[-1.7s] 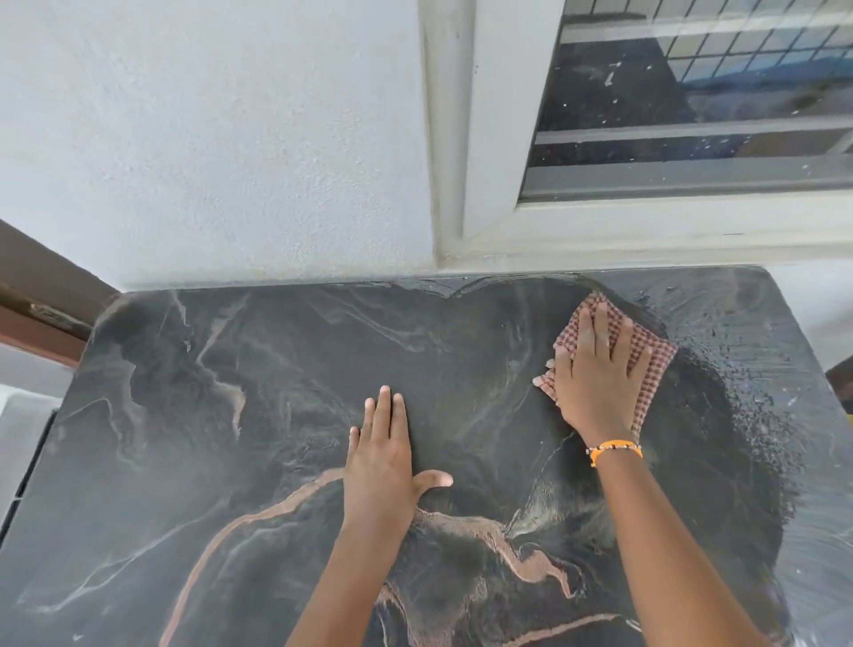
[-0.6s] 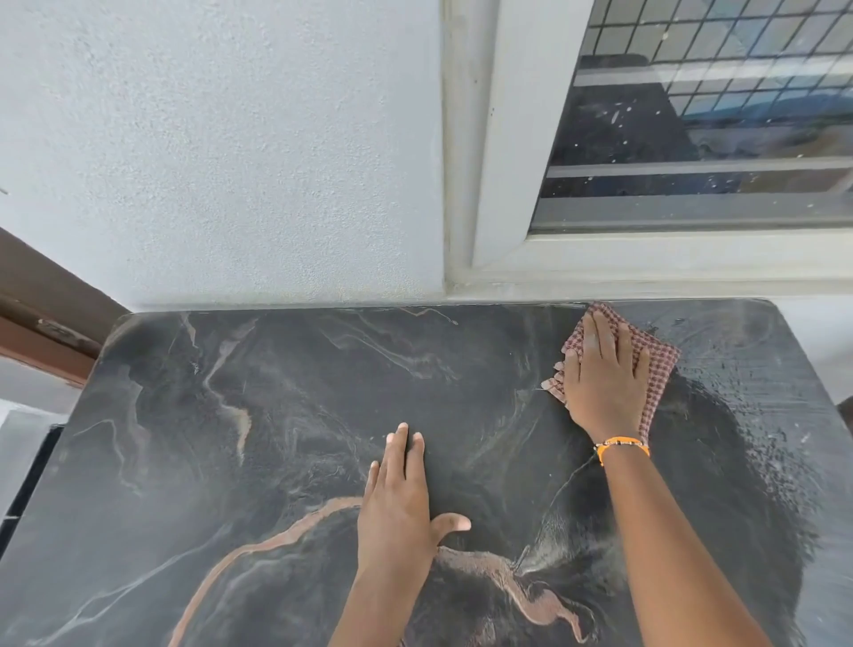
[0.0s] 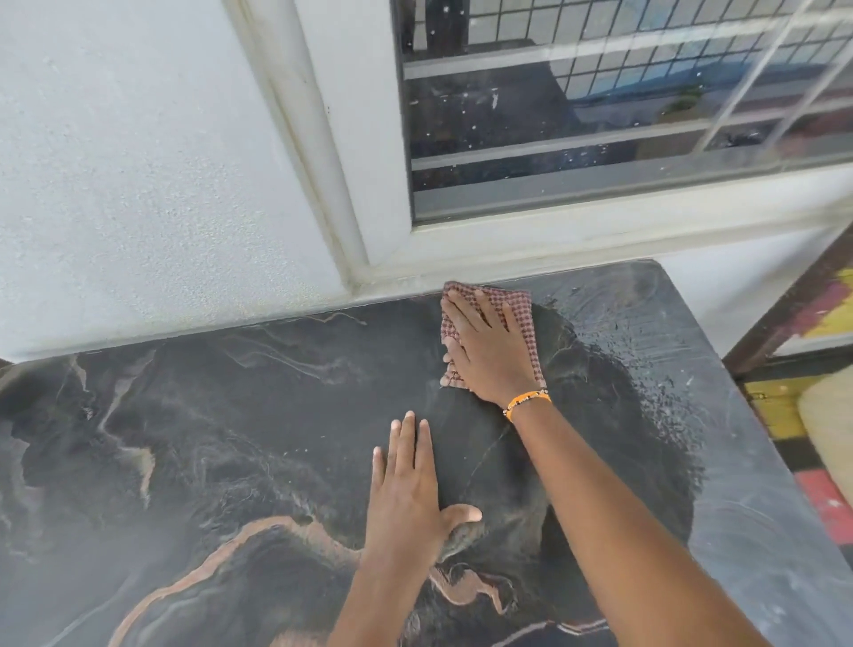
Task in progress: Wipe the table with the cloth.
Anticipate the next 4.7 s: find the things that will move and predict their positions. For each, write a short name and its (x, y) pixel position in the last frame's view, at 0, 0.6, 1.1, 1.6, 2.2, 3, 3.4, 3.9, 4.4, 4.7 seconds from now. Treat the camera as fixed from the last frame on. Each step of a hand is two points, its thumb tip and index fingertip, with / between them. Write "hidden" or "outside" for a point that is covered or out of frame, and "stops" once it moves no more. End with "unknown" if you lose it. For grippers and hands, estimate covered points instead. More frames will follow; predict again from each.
red checkered cloth: (490, 336) (500, 361) (675, 303) (574, 327) (629, 387) (742, 453) (432, 470) (631, 521) (775, 615) (502, 589)
left hand: (478, 494)/(414, 408) (496, 502)/(429, 409) (533, 506)/(466, 402) (536, 504)/(467, 402) (536, 500)/(467, 402) (523, 611)/(454, 494) (342, 645)/(335, 594) outside outside outside
right hand: (451, 339)/(446, 299) (454, 366)/(457, 323) (642, 295)/(654, 264) (532, 326)/(537, 286) (579, 377)/(597, 336) (695, 440)/(721, 402) (384, 490)/(386, 432) (587, 538)/(578, 481) (707, 591)/(730, 537) (449, 615)/(455, 543)

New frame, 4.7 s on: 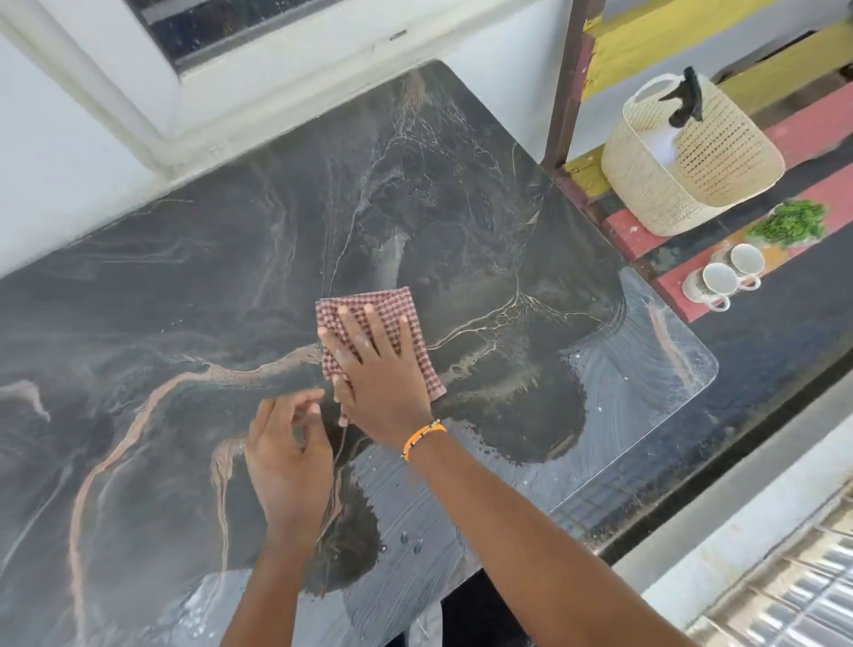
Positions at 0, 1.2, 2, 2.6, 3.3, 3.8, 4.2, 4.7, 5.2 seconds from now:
red checkered cloth: (377, 347) (93, 584) outside outside outside outside outside outside (400, 560)
left hand: (310, 413)/(321, 395) outside outside outside outside outside outside outside outside
right hand: (342, 378)/(330, 332) outside/(33, 605) outside outside outside outside outside outside (376, 591)/(369, 528)

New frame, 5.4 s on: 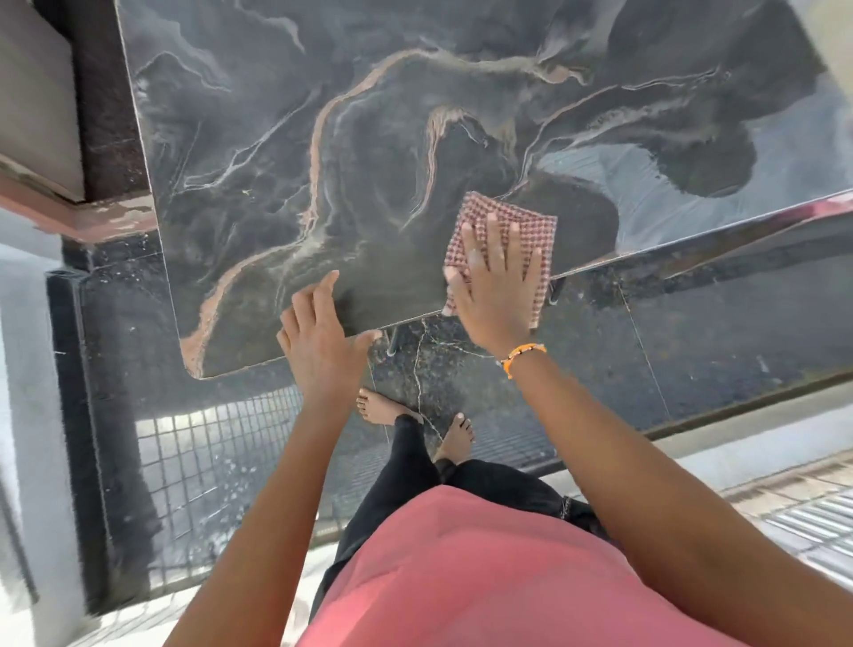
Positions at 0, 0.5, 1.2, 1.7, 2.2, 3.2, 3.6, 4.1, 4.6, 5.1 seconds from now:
red checkered cloth: (501, 256) (570, 195) (539, 211) (750, 186) (677, 148) (791, 104) outside (752, 121) (733, 174) outside
left hand: (376, 333)/(331, 274) (460, 319)/(452, 258) (509, 296)/(501, 226) (589, 269)/(600, 191) (630, 259)/(643, 158) (701, 243)/(733, 142) (705, 245)/(728, 137) (675, 246)/(668, 130) (658, 260)/(670, 160) (810, 235)/(821, 149)
right hand: (455, 272)/(469, 231) (540, 209)/(534, 172) (505, 232)/(499, 193) (708, 193)/(721, 159) (640, 161)/(639, 129) (748, 102)/(760, 73) (820, 133)/(839, 104) (704, 131)/(714, 96) (696, 205)/(683, 170) outside

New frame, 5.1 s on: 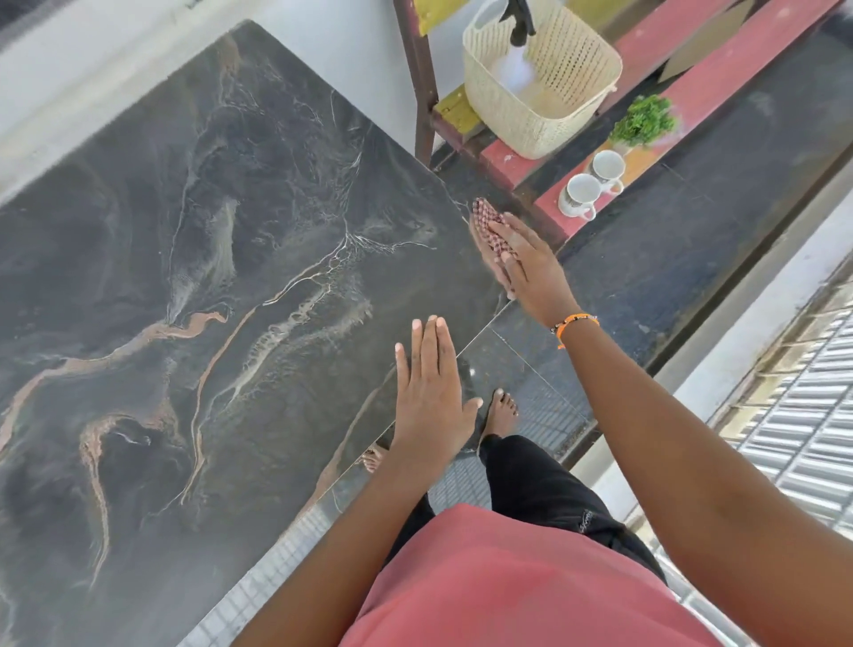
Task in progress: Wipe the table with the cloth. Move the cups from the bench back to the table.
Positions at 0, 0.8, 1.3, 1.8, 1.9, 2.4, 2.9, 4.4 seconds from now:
red checkered cloth: (493, 233) (530, 161) (518, 133) (585, 97) (601, 99) (564, 77) (552, 94) (559, 93)
white cup: (580, 195) (580, 195) (580, 195) (580, 195) (580, 195) (580, 195) (580, 195) (557, 170)
white cup: (605, 169) (605, 169) (605, 169) (605, 169) (605, 169) (605, 169) (605, 169) (590, 148)
left hand: (479, 386)/(437, 314) (498, 117)/(552, 128) (483, 103)/(509, 116) (583, 65)/(588, 73) (597, 56)/(606, 71) (549, 83)/(533, 79) (536, 89)/(509, 80) (561, 180)/(578, 172)
right hand: (508, 255)/(494, 230) (532, 148)/(548, 121) (566, 93)/(559, 97) (593, 43)/(597, 62) (599, 60)/(610, 70) (602, 51)/(589, 33) (590, 70)/(573, 57) (596, 160)/(593, 178)

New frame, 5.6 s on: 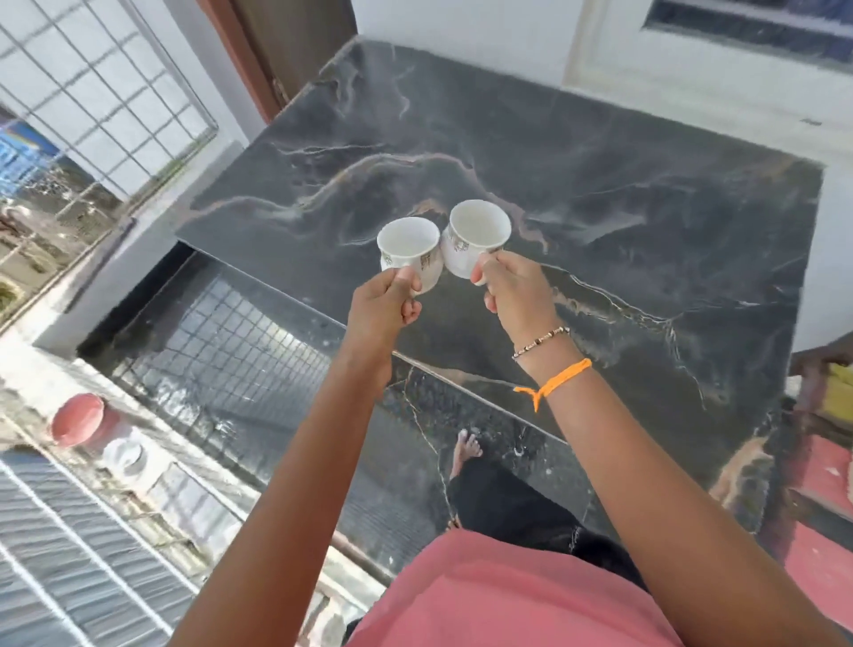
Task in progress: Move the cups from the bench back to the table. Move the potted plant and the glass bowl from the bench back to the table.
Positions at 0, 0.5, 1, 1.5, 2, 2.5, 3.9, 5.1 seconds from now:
white cup: (411, 252) (351, 129) (329, 71) (343, 36) (352, 32) stops
white cup: (476, 236) (406, 127) (369, 75) (377, 46) (385, 41) stops
left hand: (408, 269)/(420, 290) (344, 142)/(351, 155) (320, 79)/(321, 88) (332, 42)/(331, 49) (340, 46)/(339, 48) (329, 50)/(333, 55) (840, 545)/outside outside
right hand: (481, 262)/(475, 284) (410, 146)/(399, 157) (370, 92)/(356, 99) (372, 60)/(359, 63) (378, 53)/(370, 64) (374, 60)/(373, 62) outside outside

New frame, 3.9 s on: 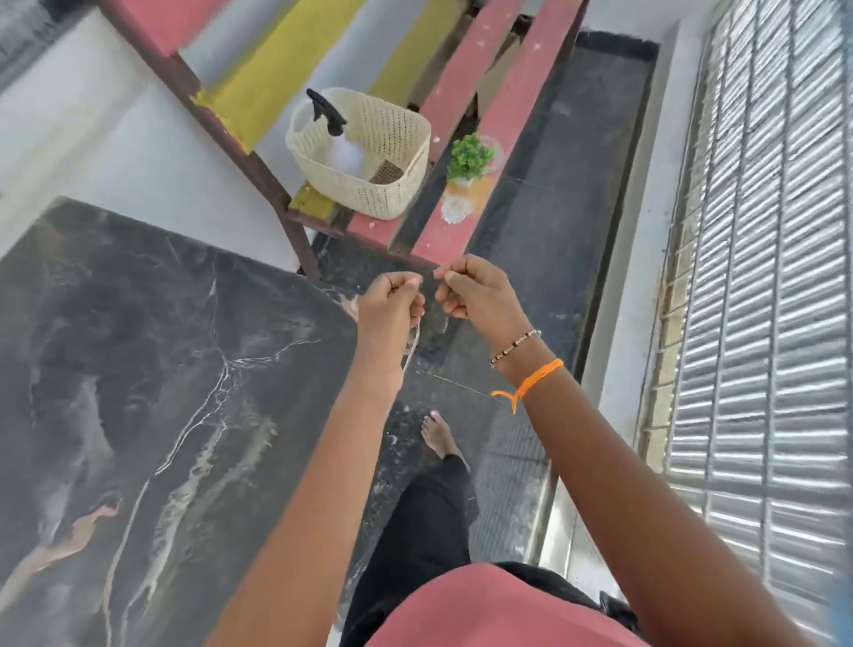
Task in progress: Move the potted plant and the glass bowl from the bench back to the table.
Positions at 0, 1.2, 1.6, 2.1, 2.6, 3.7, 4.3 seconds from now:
small green potted plant: (468, 159) (468, 159) (469, 158) (462, 165) (414, 191) (92, 348) outside
clear glass bowl: (488, 156) (488, 156) (482, 162) (481, 158) (438, 188) (157, 279) (68, 225)
left hand: (411, 284)/(420, 280) (471, 145)/(459, 174) (476, 165)/(462, 161) (464, 172)/(455, 168) (415, 201)/(405, 188) (98, 364)/(62, 366) outside
right hand: (450, 280)/(437, 280) (505, 148)/(499, 146) (501, 158)/(504, 161) (495, 164)/(504, 150) (455, 191)/(470, 177) (182, 268)/(198, 260) (87, 225)/(97, 230)

